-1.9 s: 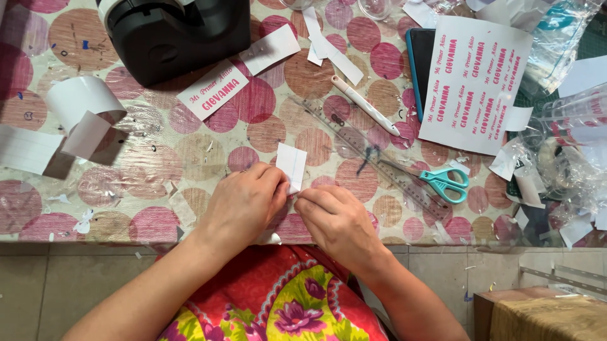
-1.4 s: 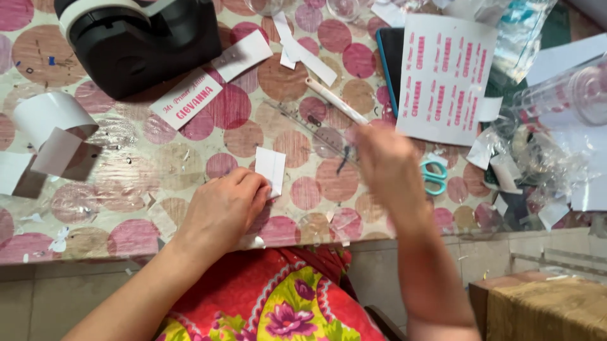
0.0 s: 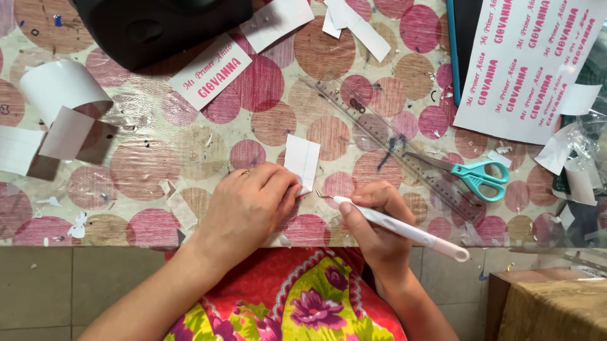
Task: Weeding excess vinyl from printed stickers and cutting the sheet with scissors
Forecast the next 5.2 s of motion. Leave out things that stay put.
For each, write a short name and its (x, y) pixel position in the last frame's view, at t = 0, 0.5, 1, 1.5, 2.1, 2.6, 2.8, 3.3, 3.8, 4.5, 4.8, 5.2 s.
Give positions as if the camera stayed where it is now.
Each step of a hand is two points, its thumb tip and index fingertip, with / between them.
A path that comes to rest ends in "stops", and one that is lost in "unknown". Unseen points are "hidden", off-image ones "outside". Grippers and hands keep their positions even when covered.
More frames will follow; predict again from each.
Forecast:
white and pink weeding hook: (396, 226) (393, 226) (397, 227) (395, 228) (402, 243) (379, 241) (381, 240) (382, 238) (379, 237) (375, 225) (363, 221) (356, 218)
left hand: (299, 185)/(292, 183) (299, 185)/(291, 182) (300, 184)/(293, 180) (299, 185)/(294, 182) (297, 189)/(294, 183) (299, 201)/(297, 188) (301, 194)/(295, 184) (299, 179)/(295, 175) stops
right hand: (342, 204)/(355, 204) (342, 204)/(354, 204) (344, 203)/(355, 204) (345, 200)/(357, 201) (350, 206)/(367, 212) (327, 213)/(342, 217) (328, 214)/(345, 219) (328, 213)/(345, 217) (327, 213)/(346, 217) (332, 207)/(349, 217) (322, 205)/(339, 211) (319, 203)/(332, 205)

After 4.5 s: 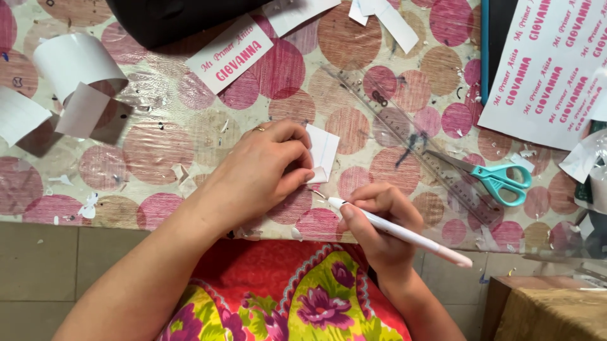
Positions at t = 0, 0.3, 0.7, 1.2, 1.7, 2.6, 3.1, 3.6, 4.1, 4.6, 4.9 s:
white and pink weeding hook: (395, 229) (384, 225) (378, 222) (379, 223) (378, 225) (376, 225) (377, 225) (382, 226) (384, 229) stops
left hand: (312, 175)/(305, 168) (310, 176)/(302, 173) (311, 176)/(303, 168) (311, 177)/(302, 167) (311, 178)/(302, 166) (311, 177)/(302, 167) (311, 171)/(302, 162) (310, 172)/(300, 175) (310, 180)/(298, 183) (303, 179)/(295, 189) (305, 183)/(295, 189)
right hand: (348, 207)/(366, 218) (337, 205)/(355, 212) (335, 202)/(348, 205) (337, 204)/(352, 209) (335, 204)/(352, 212) (334, 205)/(349, 212) (335, 204)/(350, 213) (341, 206)/(355, 212) (343, 207)/(357, 214) stops

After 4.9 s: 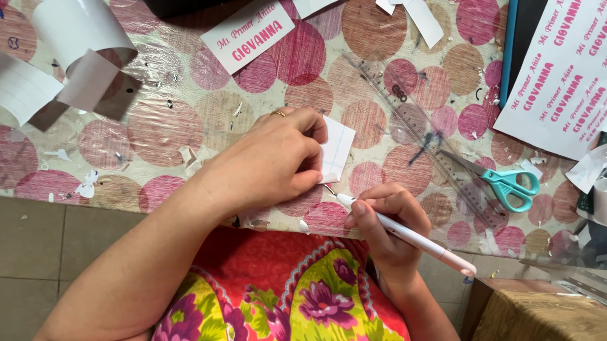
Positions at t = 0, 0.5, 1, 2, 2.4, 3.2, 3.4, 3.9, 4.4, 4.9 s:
left hand: (320, 175)/(309, 181) (319, 177)/(310, 182) (319, 177)/(309, 182) (312, 177)/(308, 179) (315, 167)/(312, 169) (318, 166)/(313, 167) (320, 165)/(314, 166) stops

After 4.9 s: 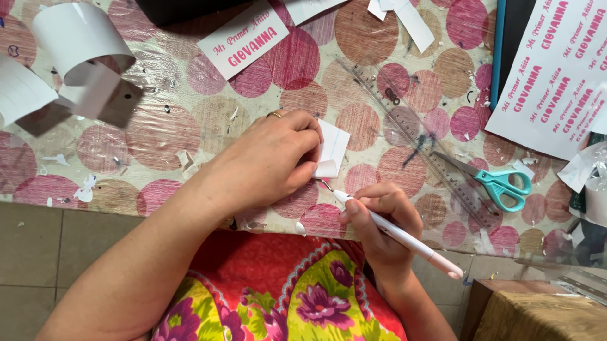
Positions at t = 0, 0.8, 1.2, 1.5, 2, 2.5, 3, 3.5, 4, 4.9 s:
white and pink weeding hook: (394, 230) (390, 230) (389, 230) (393, 229) (392, 229) (391, 229) (390, 229) (390, 229) (394, 245) (365, 240)
left hand: (316, 164)/(310, 163) (316, 160)/(310, 158) (318, 159)/(311, 156) (320, 159)/(312, 153) (321, 161)/(312, 151) (322, 159)/(311, 152) (322, 157)/(310, 150) (325, 155)/(312, 148) (323, 157)/(312, 158) (328, 170)/(334, 166)
right hand: (353, 202)/(368, 214) (348, 201)/(366, 213) (348, 202)/(363, 213) (354, 200)/(368, 209) (354, 201)/(368, 211) (351, 200)/(365, 210) (349, 200)/(363, 211) (349, 199)/(365, 211) (375, 230)/(377, 210) (356, 210)/(358, 202)

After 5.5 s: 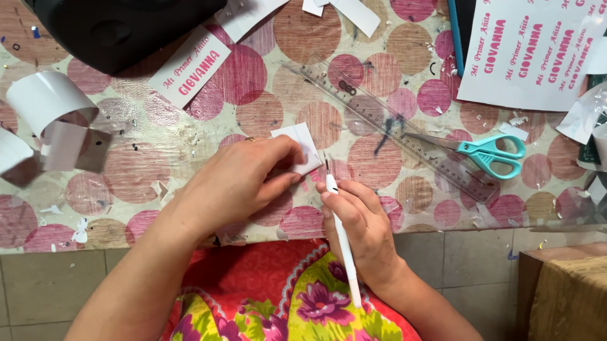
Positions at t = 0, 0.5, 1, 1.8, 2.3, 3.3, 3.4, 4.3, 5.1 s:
small white-backed sticker piece: (300, 152) (301, 151) (299, 151) (296, 149) (294, 149) (292, 147) (292, 146) (291, 143) (292, 140)
left hand: (297, 178)/(296, 164) (289, 160)/(300, 149) (288, 161)/(298, 154) (286, 156)/(294, 148) (282, 152)/(291, 145) (280, 145)/(286, 138) (280, 145)/(285, 138) (285, 146)/(286, 126) (288, 150)/(288, 122)

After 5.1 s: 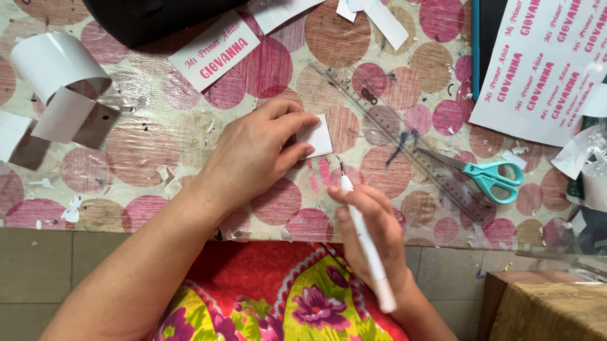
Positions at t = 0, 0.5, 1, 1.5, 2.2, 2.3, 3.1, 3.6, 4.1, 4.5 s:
white and pink weeding hook: (365, 239) (394, 221) (424, 213) (418, 211) (403, 208) (403, 207) (402, 208) (395, 213) stops
small white-backed sticker piece: (316, 139) (319, 149) (323, 150) (318, 159) stops
left hand: (311, 149)/(314, 120) (312, 158)/(310, 130) (309, 155)/(314, 134) (320, 155)/(317, 140) (318, 152)/(316, 144) (317, 151)/(319, 141) (310, 149)/(318, 136) (314, 157)/(314, 151) stops
right hand: (341, 211)/(342, 195) (363, 198)/(366, 171) (397, 194)/(395, 164) (382, 190)/(385, 179) (369, 191)/(368, 180) (370, 189)/(368, 179) (369, 191)/(368, 180) (363, 201)/(362, 187) stops

